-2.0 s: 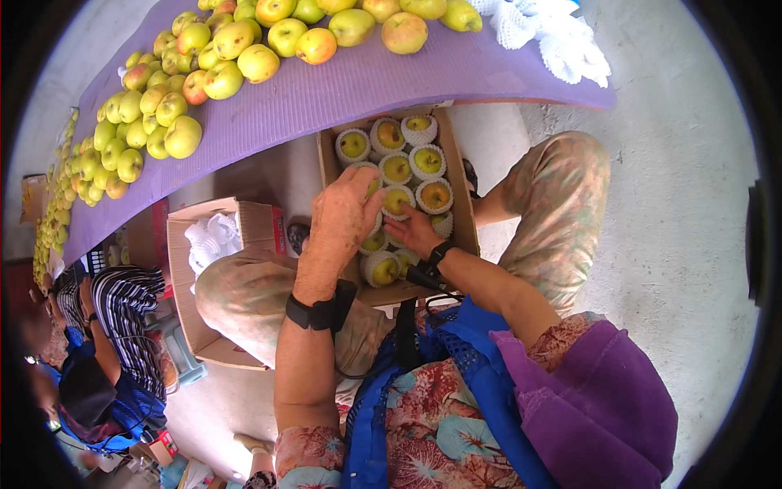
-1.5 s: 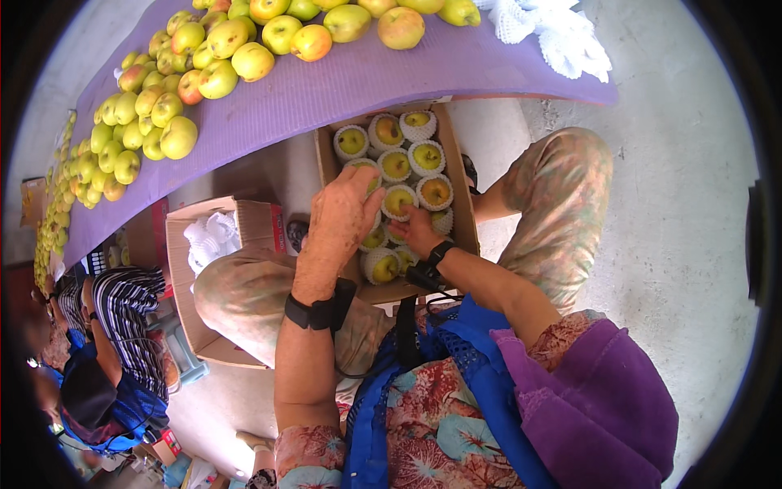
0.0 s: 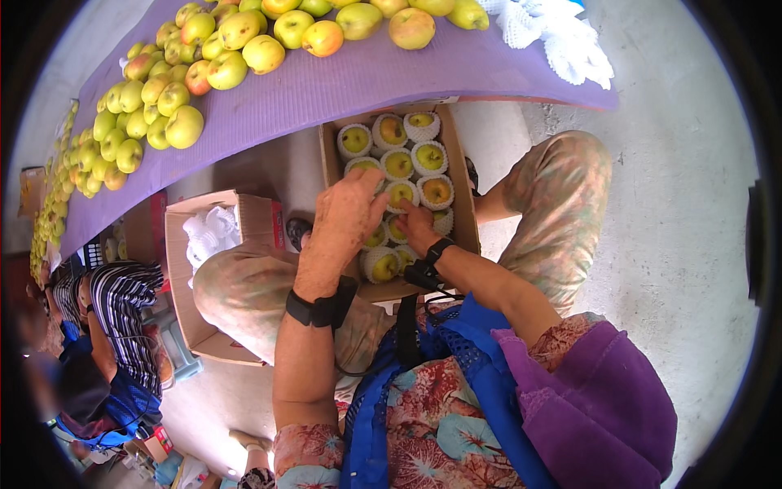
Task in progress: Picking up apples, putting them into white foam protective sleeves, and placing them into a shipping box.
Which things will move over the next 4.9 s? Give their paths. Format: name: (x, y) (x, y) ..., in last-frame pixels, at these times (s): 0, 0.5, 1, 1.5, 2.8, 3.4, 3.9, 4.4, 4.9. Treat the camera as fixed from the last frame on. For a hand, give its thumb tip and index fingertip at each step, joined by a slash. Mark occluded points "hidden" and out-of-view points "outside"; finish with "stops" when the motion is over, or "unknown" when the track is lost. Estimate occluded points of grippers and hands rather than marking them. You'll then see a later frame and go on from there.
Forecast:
left hand: (385, 196)/(382, 176) (387, 200)/(383, 181) (386, 201)/(382, 181) (386, 202)/(381, 181) (385, 211)/(381, 188) (367, 197)/(361, 174) (371, 193)/(365, 172) (372, 197)/(367, 176) (382, 182)/(377, 156)
right hand: (403, 198)/(403, 202) (398, 197)/(396, 200) (396, 200)/(394, 199) (398, 197)/(394, 196) (400, 199)/(395, 199) (397, 207)/(398, 218) (395, 186)/(393, 189) (402, 58)/(420, 17) (408, 53)/(434, 24)

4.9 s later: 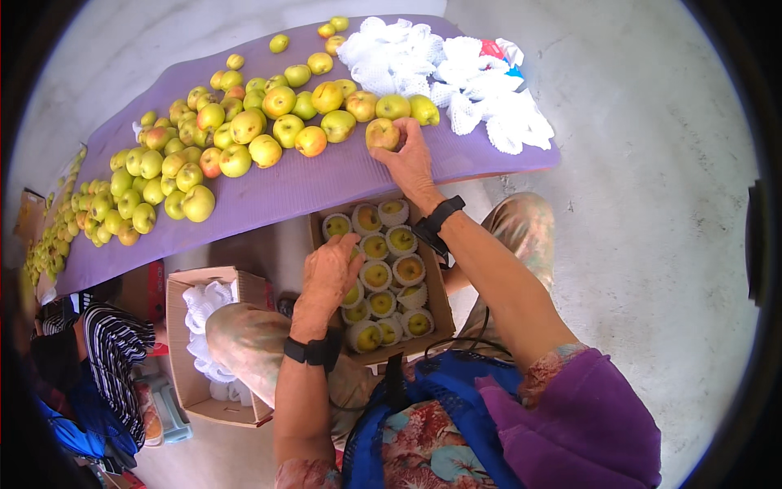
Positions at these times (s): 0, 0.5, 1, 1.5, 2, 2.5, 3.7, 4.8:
yellow-orange apple: (382, 136) (355, 219) (358, 230) (358, 227) (369, 243) (358, 240) (363, 246) (373, 254)
white foam sleeve: (463, 115) (463, 115) (463, 115) (412, 149) (356, 207) (359, 215) (365, 238) (374, 256)
left hand: (360, 260)/(355, 239) (348, 209)/(351, 195) (357, 225)/(353, 210) (355, 239)/(354, 207) (371, 259)/(361, 213) (364, 251)/(353, 219) (370, 245)/(353, 229) (364, 251)/(355, 234)
right hand: (376, 151)/(396, 124) (363, 245)/(353, 190) (466, 104)/(486, 97) (429, 145)/(432, 139) (371, 206)/(367, 201) (379, 222)/(377, 213) (372, 251)/(367, 218) (380, 252)/(372, 221)

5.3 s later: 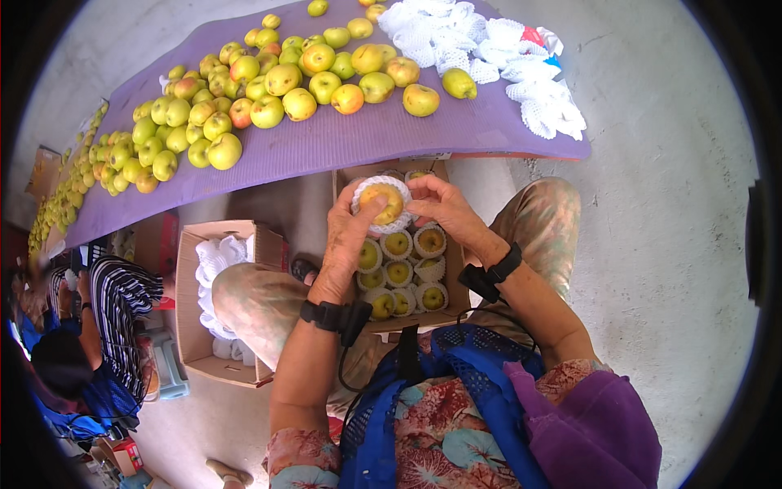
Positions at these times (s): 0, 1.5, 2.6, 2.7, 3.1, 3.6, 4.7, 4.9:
yellow-orange apple: (381, 204) (379, 200) (394, 201) (392, 205) (395, 205) (385, 214) (356, 206) (357, 199)
white foam sleeve: (381, 205) (380, 202) (394, 202) (392, 206) (395, 206) (386, 216) (354, 208) (356, 201)
left hand: (383, 196)/(375, 185) (378, 193)/(373, 180) (370, 197)/(371, 196) (369, 199)/(368, 196) (368, 193)/(362, 185) (369, 191)/(384, 185) (331, 176)/(356, 170) (334, 172)/(357, 167)
right hand: (407, 206)/(404, 188) (406, 206)/(401, 185) (390, 227)/(396, 166) (392, 229)/(394, 170) (393, 229)/(396, 179) (376, 239)/(378, 184) (354, 225)/(342, 184) (354, 222)/(344, 178)

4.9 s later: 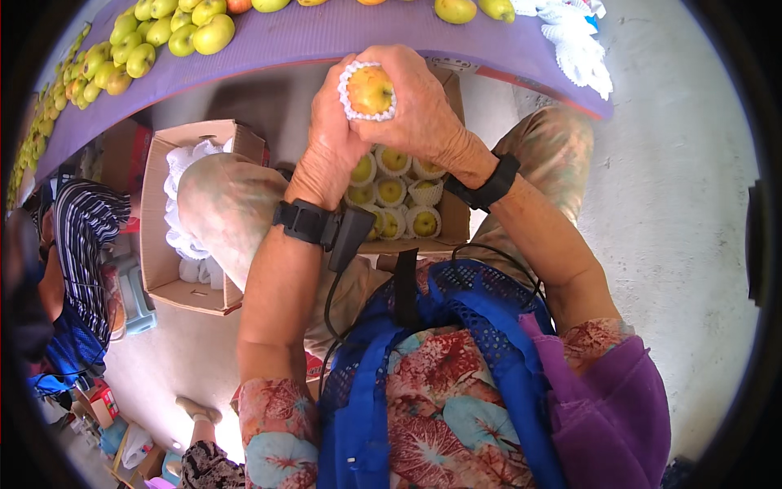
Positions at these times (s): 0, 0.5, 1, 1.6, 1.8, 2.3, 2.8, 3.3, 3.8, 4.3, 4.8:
yellow-orange apple: (369, 90) (391, 109) (406, 137) (413, 111) (412, 112) (413, 130) (400, 197) (390, 190) stops
white foam sleeve: (368, 93) (391, 117) (403, 142) (409, 115) (409, 115) (412, 134) (401, 199) (390, 193) stops
left hand: (345, 59)/(373, 57) (359, 58)/(403, 80) (389, 78)/(414, 106) (406, 134)/(390, 100) (401, 136)/(388, 100) (389, 120)/(371, 93) (395, 110)/(378, 96) (399, 121)/(384, 96) (403, 130)/(393, 105) (390, 124)/(379, 100) (381, 116)/(369, 93)
right hand: (362, 115)/(361, 60) (403, 117)/(397, 63) (405, 158)/(387, 119) (411, 114)/(405, 104) (412, 112)/(405, 102) (411, 130)/(406, 119) (398, 202)/(405, 193) (388, 193)/(390, 186) (384, 194)/(388, 185) (385, 194)/(397, 187) (385, 194)/(397, 184)

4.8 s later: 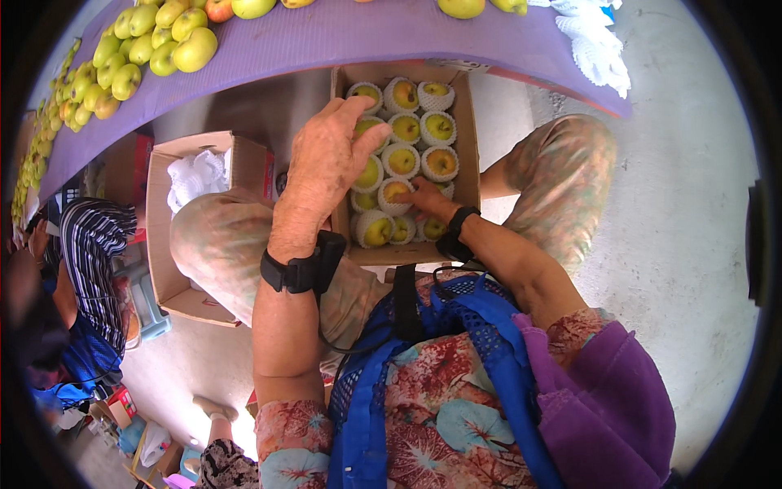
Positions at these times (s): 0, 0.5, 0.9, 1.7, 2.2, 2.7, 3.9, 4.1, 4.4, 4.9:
white foam sleeve: (593, 61) (593, 61) (593, 61) (593, 61) (593, 61) (593, 61) (431, 114) (405, 107) (394, 106) (406, 128)
left hand: (383, 129)/(368, 102) (382, 134)/(372, 108) (393, 130)/(383, 104) (416, 139)/(411, 110) (420, 152)/(414, 123) (413, 157)/(410, 128) (399, 102)/(404, 69) (379, 99)/(374, 78) (376, 99)/(360, 93) (391, 109)/(379, 99)
right hand: (395, 198)/(407, 185) (401, 197)/(414, 198) (412, 158)/(412, 149) (504, 53)/(501, 47) (506, 56)/(504, 49) (512, 57)/(511, 47) (446, 102)/(427, 79) (449, 88)/(442, 65) (408, 118)/(414, 76) (410, 116)/(407, 93)

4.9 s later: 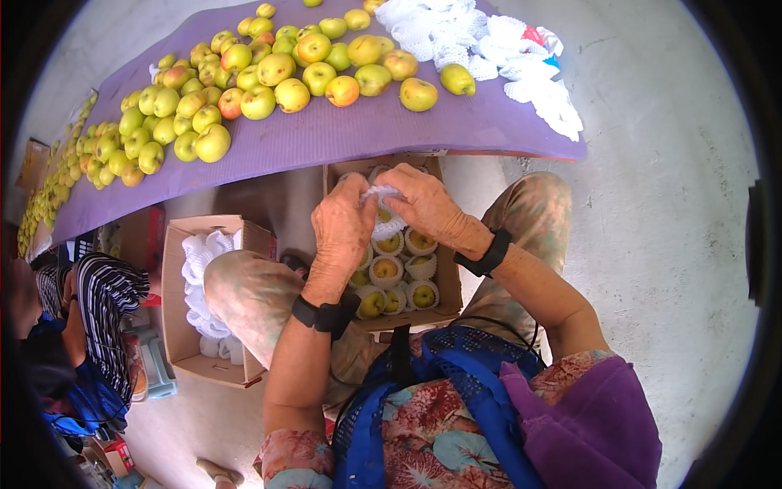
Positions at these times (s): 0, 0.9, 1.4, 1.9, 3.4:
yellow-green apple: (418, 94) (418, 94) (418, 97) (386, 150) (378, 205)
white foam sleeve: (384, 210) (383, 215) (379, 214) (369, 200) (364, 205)
left hand: (372, 196)/(362, 189) (369, 203)/(363, 193) (366, 203)/(359, 193) (357, 192)/(344, 186) (382, 200)/(361, 180)
right hand: (387, 200)/(383, 182) (410, 139)/(415, 115) (410, 106)/(430, 79) (392, 168)/(396, 130) (386, 229)/(378, 182)

